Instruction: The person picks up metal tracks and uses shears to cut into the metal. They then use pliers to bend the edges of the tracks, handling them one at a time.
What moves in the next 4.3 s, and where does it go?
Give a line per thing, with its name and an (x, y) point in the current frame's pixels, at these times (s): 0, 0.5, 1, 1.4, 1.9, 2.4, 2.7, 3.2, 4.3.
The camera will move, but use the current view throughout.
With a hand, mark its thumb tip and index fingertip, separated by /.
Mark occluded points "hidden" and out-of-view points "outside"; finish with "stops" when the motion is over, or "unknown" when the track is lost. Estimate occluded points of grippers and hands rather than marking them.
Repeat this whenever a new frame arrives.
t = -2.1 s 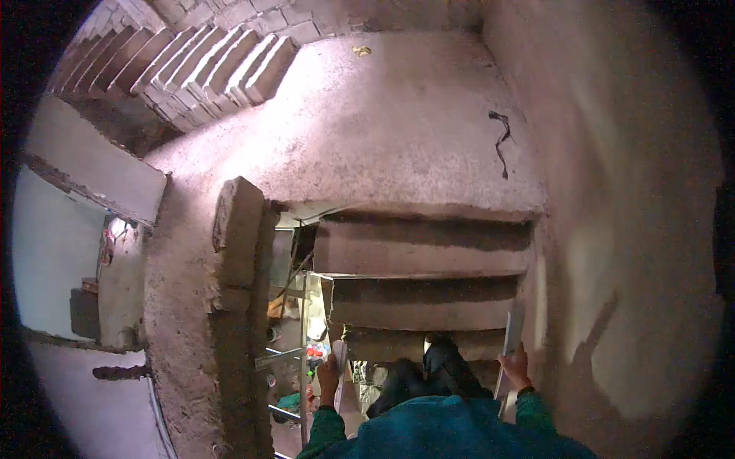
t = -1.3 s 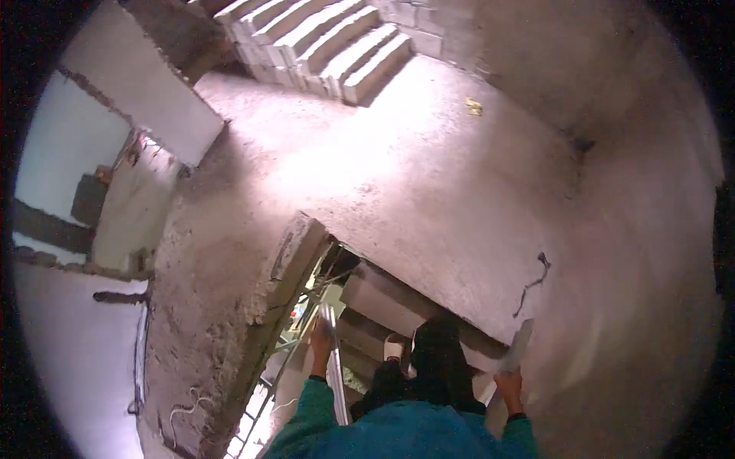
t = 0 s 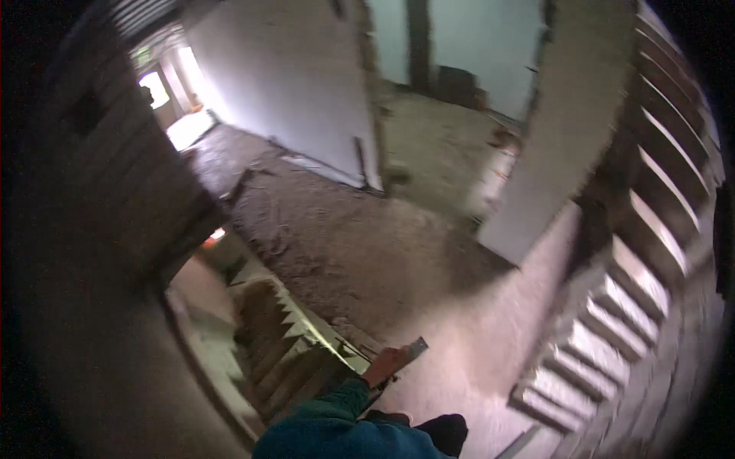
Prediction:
silver metal track with small holes: (385, 376) (386, 372) (400, 356) (350, 301) (294, 256) (259, 224) (233, 198) (225, 188) (214, 150)
silver metal track: (513, 448) (523, 360) (516, 264) (465, 211) (374, 170) (332, 149) (314, 138) (283, 124) (240, 103)
left hand: (403, 352)/(399, 355) (388, 362)/(384, 363) (383, 333)/(388, 349) (313, 283)/(327, 295) (302, 260)/(306, 266) (255, 218)/(259, 226) (221, 195)/(228, 201) (219, 183)/(225, 192) (209, 146)/(212, 154)
right hand: outside (517, 380)/(527, 373) (507, 267)/(512, 258) (453, 214)/(461, 213) (370, 172)/(372, 171) (327, 154)/(329, 152) (307, 143)/(312, 143) (277, 125)/(283, 125) (237, 105)/(242, 104)

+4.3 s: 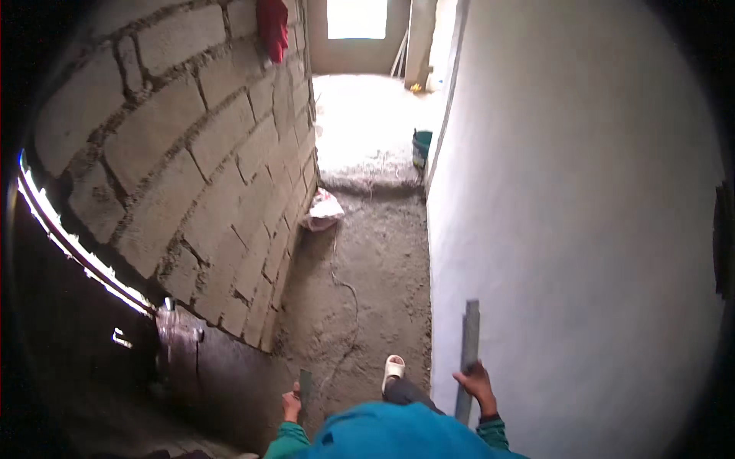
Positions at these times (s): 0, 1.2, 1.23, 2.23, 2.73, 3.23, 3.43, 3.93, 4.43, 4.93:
silver metal track with small holes: (303, 399) (325, 189) (327, 187) (342, 109) (355, 100) (366, 93) (380, 90) (413, 78) (435, 82) (476, 80)
silver metal track: (467, 367) (438, 188) (437, 186) (418, 127) (412, 110) (421, 100) (421, 100) (418, 100) (438, 93) (470, 79)
left hand: (300, 380)/(298, 393) (324, 173)/(321, 184) (325, 169)/(320, 184) (344, 98)/(342, 108) (386, 110)/(387, 114) (373, 92)/(374, 94) (387, 85)/(387, 89) (423, 77)/(420, 81) (447, 81)/(446, 85) (476, 81)/(478, 79)
right hand: (453, 374)/(470, 363) (431, 186)/(442, 186) (429, 184)/(441, 184) (418, 119)/(428, 124) (407, 107)/(414, 112) (419, 97)/(426, 101) (420, 99)/(425, 102) (419, 98)/(422, 102) (441, 92)/(442, 97) (468, 78)/(472, 80)

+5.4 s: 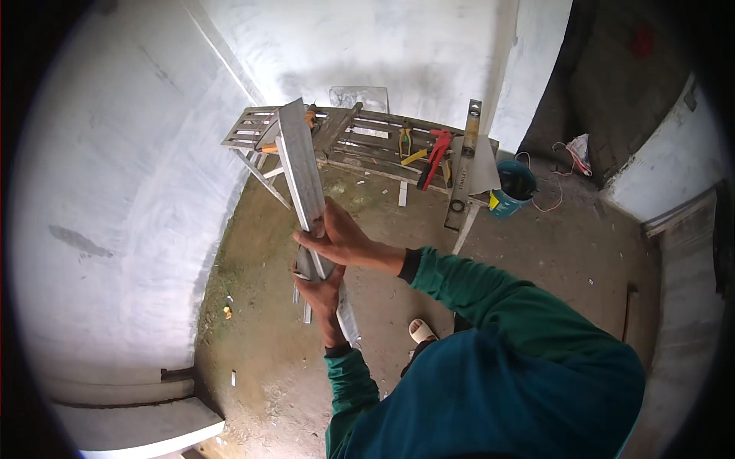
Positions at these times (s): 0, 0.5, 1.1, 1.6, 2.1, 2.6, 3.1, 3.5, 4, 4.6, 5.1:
silver metal track with small holes: (310, 281) (317, 319) (331, 368) (344, 387) (363, 388) (414, 361) (470, 380) (478, 357) (473, 334) (483, 335) (494, 335)
silver metal track: (314, 224) (278, 273) (289, 340) (301, 364) (330, 353) (412, 332) (473, 350) (487, 333) (484, 315) (488, 321) (491, 318)
red hand riveter: (435, 156) (439, 155) (429, 149) (370, 146) (370, 146) (370, 146) (370, 146) hidden hidden hidden hidden
yellow and black tin snips: (431, 154) (431, 154) (431, 154) (431, 154) (430, 153) (520, 153) (572, 266) (548, 268) (531, 270) stops
left hand: (345, 259)/(307, 247) (308, 297)/(297, 298) (315, 345)/(295, 347) (326, 364)/(304, 376) (358, 360)/(332, 374) (426, 363)/(412, 359) (484, 382)/(474, 381) (490, 347)/(480, 347) (486, 321)/(477, 320) (492, 316)/(489, 313) (510, 318)/(508, 315)
right hand: (298, 234)/(314, 205) (417, 163)/(439, 151) (412, 164)/(428, 157) (391, 158)/(403, 153) (434, 172)/(439, 162) (520, 169)/(525, 158) (572, 265)/(571, 262) (549, 277)/(547, 272) (534, 279)/(534, 274) (529, 282)/(530, 267) (534, 280)/(533, 258)

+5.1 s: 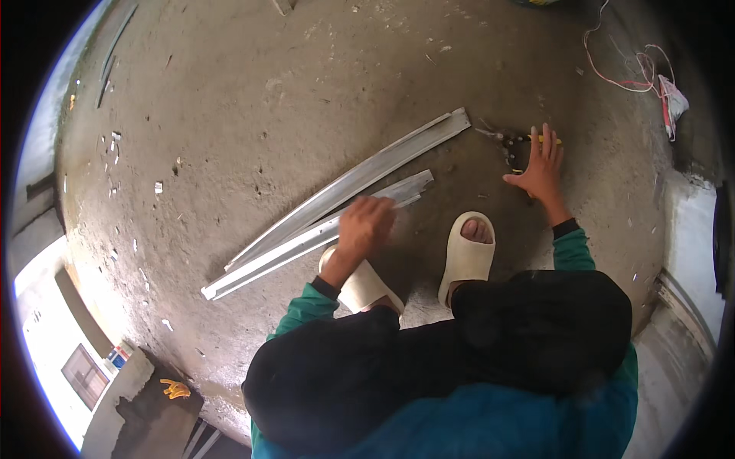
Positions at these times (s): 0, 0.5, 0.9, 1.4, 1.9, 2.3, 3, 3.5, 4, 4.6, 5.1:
silver metal track with small holes: (322, 233) (319, 241) (319, 241) (322, 242) (311, 222) (312, 212) (310, 213) (310, 213) (313, 216) stops
silver metal track: (345, 186) (338, 191) (332, 176) (270, 156) stops
yellow and black tin snips: (513, 145) (518, 152) (517, 155) (494, 175) (455, 205) (438, 201) (436, 196) (434, 194) (432, 195) (431, 193) (435, 189)
left hand: (394, 214)/(393, 204) (361, 204)/(350, 187) (320, 174)/(323, 169) (397, 199)/(390, 187) (390, 166)/(381, 159) (388, 149)/(379, 145) (389, 146)/(378, 143) (390, 145)/(379, 144) (388, 154)/(380, 146) stops
right hand: (509, 173)/(536, 125) (524, 173)/(534, 138) (520, 179)/(513, 159) (493, 210)/(485, 188) (466, 237)/(458, 220) (443, 231)/(442, 204) (437, 222)/(442, 195) (435, 222)/(441, 192) (428, 217)/(434, 202) (431, 211)/(437, 194) (434, 210)/(449, 215)

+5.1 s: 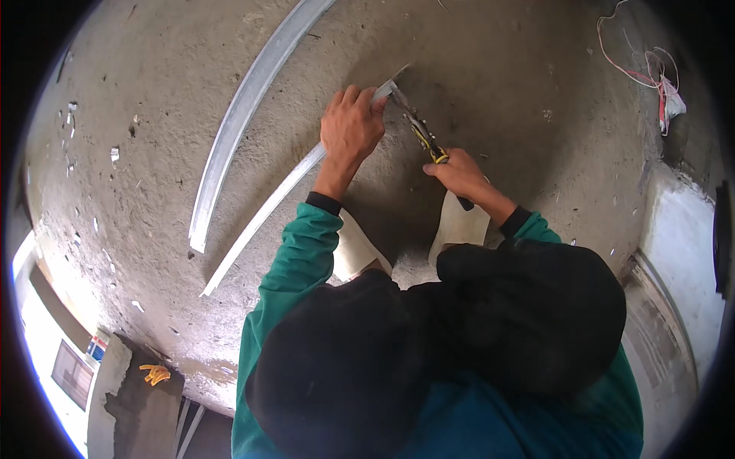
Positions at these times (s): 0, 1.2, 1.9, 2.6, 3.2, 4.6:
silver metal track with small holes: (300, 171) (301, 184) (298, 188) (290, 186) stops
yellow and black tin snips: (430, 143) (430, 145) (446, 141) (467, 165) (473, 129) (444, 124)
left hand: (382, 98)/(373, 90) (380, 110)/(371, 104) (381, 127)/(365, 99) (363, 122)/(348, 94) (462, 164)/(462, 160) (414, 150)/(406, 131)
right hand: (429, 166)/(443, 172) (429, 168)/(450, 177) (460, 168)/(461, 164) (468, 185)/(474, 187) (449, 144)/(452, 152) (471, 179)/(437, 121)

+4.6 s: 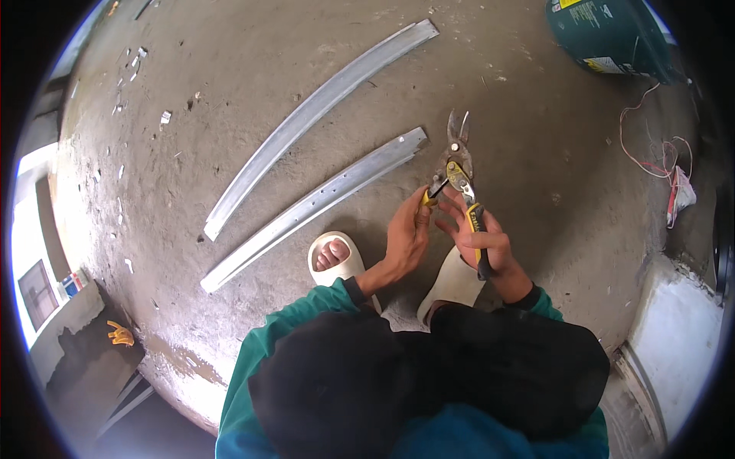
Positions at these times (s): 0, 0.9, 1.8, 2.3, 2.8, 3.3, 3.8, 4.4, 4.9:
silver metal track with small holes: (312, 203) (314, 211) (343, 241) (340, 246) (345, 230) (342, 207) (350, 226) (300, 181) (306, 131)
yellow and black tin snips: (459, 184) (509, 185) (509, 185) (509, 185) (509, 185) (509, 185) (512, 198) (504, 248) (456, 229)
left hand: (429, 206)/(427, 188) (381, 187)/(374, 153) (400, 238)/(397, 203) (404, 242)/(404, 212) (402, 227)/(398, 190) (394, 201)/(398, 165) (384, 235)/(401, 188) (358, 181)/(402, 158) (342, 159)/(358, 141)
right hand: (473, 239)/(455, 184) (505, 192)/(525, 158) (455, 202)/(455, 197) (456, 196)/(458, 202) (480, 155)/(476, 149) (494, 224)/(534, 181) (524, 231)/(525, 210) (525, 251)/(507, 230) (482, 266)/(468, 232)

